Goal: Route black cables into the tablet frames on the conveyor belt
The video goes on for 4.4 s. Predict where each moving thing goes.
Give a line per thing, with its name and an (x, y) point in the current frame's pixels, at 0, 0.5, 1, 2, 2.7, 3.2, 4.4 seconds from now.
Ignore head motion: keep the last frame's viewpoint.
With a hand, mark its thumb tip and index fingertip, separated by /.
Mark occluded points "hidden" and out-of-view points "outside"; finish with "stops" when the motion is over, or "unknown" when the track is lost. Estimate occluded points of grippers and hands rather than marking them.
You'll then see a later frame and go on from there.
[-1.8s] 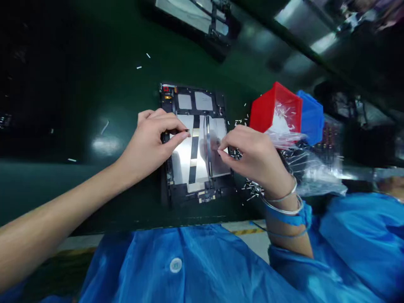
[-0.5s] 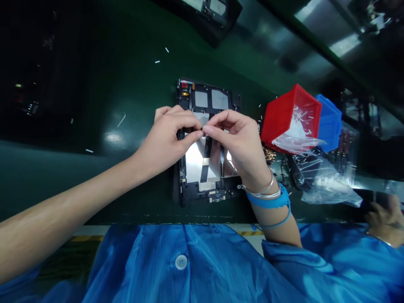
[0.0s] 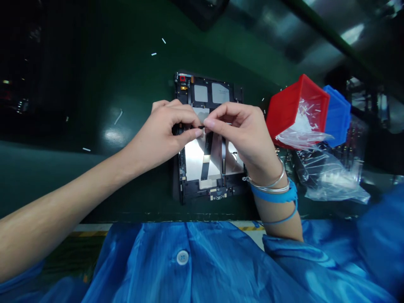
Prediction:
thin black cable: (201, 127) (201, 129) (189, 137) (202, 125) (199, 122) (201, 128) (201, 129)
left hand: (204, 132)/(200, 140) (202, 134)/(202, 139) (178, 142)/(195, 142) (203, 129)/(204, 130) (202, 125)/(206, 130) (205, 127)/(208, 134) (211, 130)/(211, 136)
right hand: (199, 116)/(207, 129) (199, 123)/(207, 132) (206, 143)/(205, 147) (207, 127)/(205, 132) (210, 119)/(205, 129) (219, 123)/(207, 132) (219, 123)/(208, 132)

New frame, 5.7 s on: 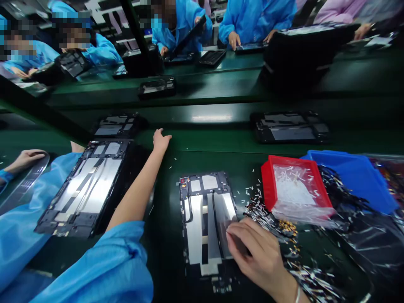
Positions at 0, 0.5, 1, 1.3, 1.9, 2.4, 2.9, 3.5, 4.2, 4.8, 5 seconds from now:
left hand: (169, 130)/(164, 126) (108, 140)/(101, 127) (221, 249)/(226, 246) (202, 265)/(203, 275) (178, 279)/(174, 287) (189, 219)/(193, 222) (191, 212)/(192, 220) (191, 212)/(194, 218) (185, 227)/(191, 223) (172, 250)/(180, 231) (167, 241)/(182, 230)
right hand: (233, 231)/(227, 235) (228, 237)/(225, 244) (223, 235)/(224, 240) (201, 262)/(201, 263) (180, 275)/(172, 274) (196, 239)/(189, 244) (185, 215)/(185, 219) (186, 210)/(186, 212) (198, 220)/(195, 222) (192, 237)/(187, 228) (195, 235)/(189, 227)

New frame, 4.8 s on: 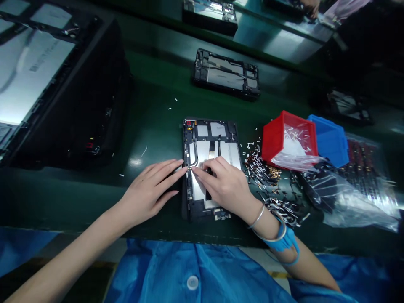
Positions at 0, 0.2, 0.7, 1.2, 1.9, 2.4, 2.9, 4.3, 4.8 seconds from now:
black tablet frame with silver panels: (212, 169) (212, 169) (212, 169) (210, 170) (213, 169) (206, 143) hidden (288, 34) (288, 34)
black tablet frame with silver panels: (227, 73) (227, 73) (227, 73) (226, 39) outside outside hidden hidden hidden
left hand: (175, 188)/(187, 170) (167, 181)/(187, 170) (177, 128)/(174, 94) unknown
right hand: (201, 175)/(193, 169) (206, 173)/(198, 166) (249, 196)/(250, 183) (235, 214)/(246, 186) (261, 186)/(258, 190) (216, 178)/(215, 157) (227, 42)/(218, 47) (276, 216)/(266, 215) (267, 193)/(266, 195)

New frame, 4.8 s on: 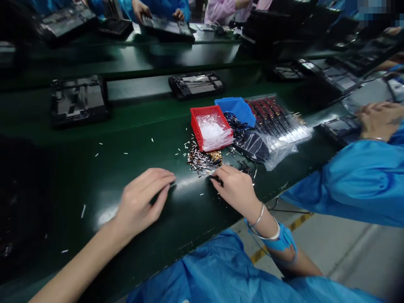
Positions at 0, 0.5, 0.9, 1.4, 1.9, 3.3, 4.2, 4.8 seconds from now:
thin black cable: hidden (198, 173) (191, 172) (175, 180) (180, 170) (173, 166) (175, 167) (178, 161)
left hand: (164, 188)/(177, 183) (178, 172)/(185, 173) (186, 179)/(188, 170) (179, 172)/(181, 176) (180, 170)/(181, 170) (175, 167)/(175, 165) (177, 168)/(177, 169) (159, 146)/(161, 147)
right hand: (213, 178)/(214, 179) (199, 178)/(201, 182) (192, 173)/(195, 174) (178, 173)/(179, 170) (178, 165)/(182, 168) (176, 163)/(174, 165) (178, 163)/(176, 165) (183, 158)/(176, 161)

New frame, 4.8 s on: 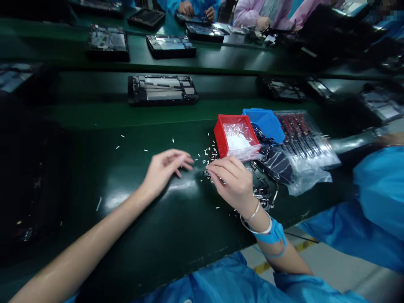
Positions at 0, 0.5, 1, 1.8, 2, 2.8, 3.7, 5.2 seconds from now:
black tablet frame with silver panels: (163, 88) (161, 89) (151, 154) (174, 199) stops
thin black cable: (205, 172) (217, 168) (213, 178) (145, 201) (145, 200) (146, 196) (144, 186) (144, 185)
left hand: (186, 152)/(186, 152) (146, 85)/(129, 87) (164, 206)/(161, 208) (127, 235)/(133, 213) (117, 236)/(134, 213) (139, 229)/(146, 204) (142, 223)/(150, 200) (147, 226)/(152, 198)
right hand: (211, 169)/(203, 172) (223, 168)/(217, 173) (223, 171)/(224, 174) (146, 187)/(147, 189) (148, 186)/(147, 189) (148, 185)/(149, 187) (151, 174)/(150, 165) (144, 175)/(147, 177)

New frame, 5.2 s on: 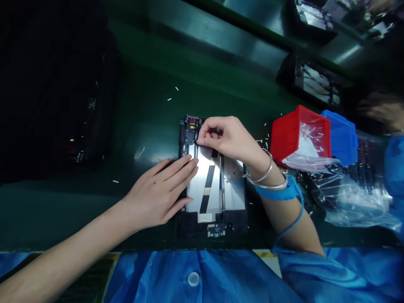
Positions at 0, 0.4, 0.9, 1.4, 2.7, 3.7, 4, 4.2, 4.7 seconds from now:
black tablet frame with silver panels: (212, 177) (212, 177) (212, 177) (213, 176) (217, 27) hidden hidden hidden hidden
thin black cable: (196, 151) (196, 150) (197, 150) (198, 166) hidden hidden hidden hidden hidden
left hand: (190, 195)/(199, 169) (192, 195)/(199, 168) (196, 199)/(198, 169) (203, 185)/(203, 156) (228, 72)/(223, 53) (250, 141)/(253, 142) (248, 140)/(248, 142) stops
right hand: (198, 141)/(201, 145) (196, 140)/(201, 143) (201, 141)/(201, 144) (224, 137)/(222, 131) (304, 193)/(292, 192) (314, 206)/(301, 201) (326, 211)/(311, 210) (339, 217)/(318, 213) (310, 208)/(296, 203)

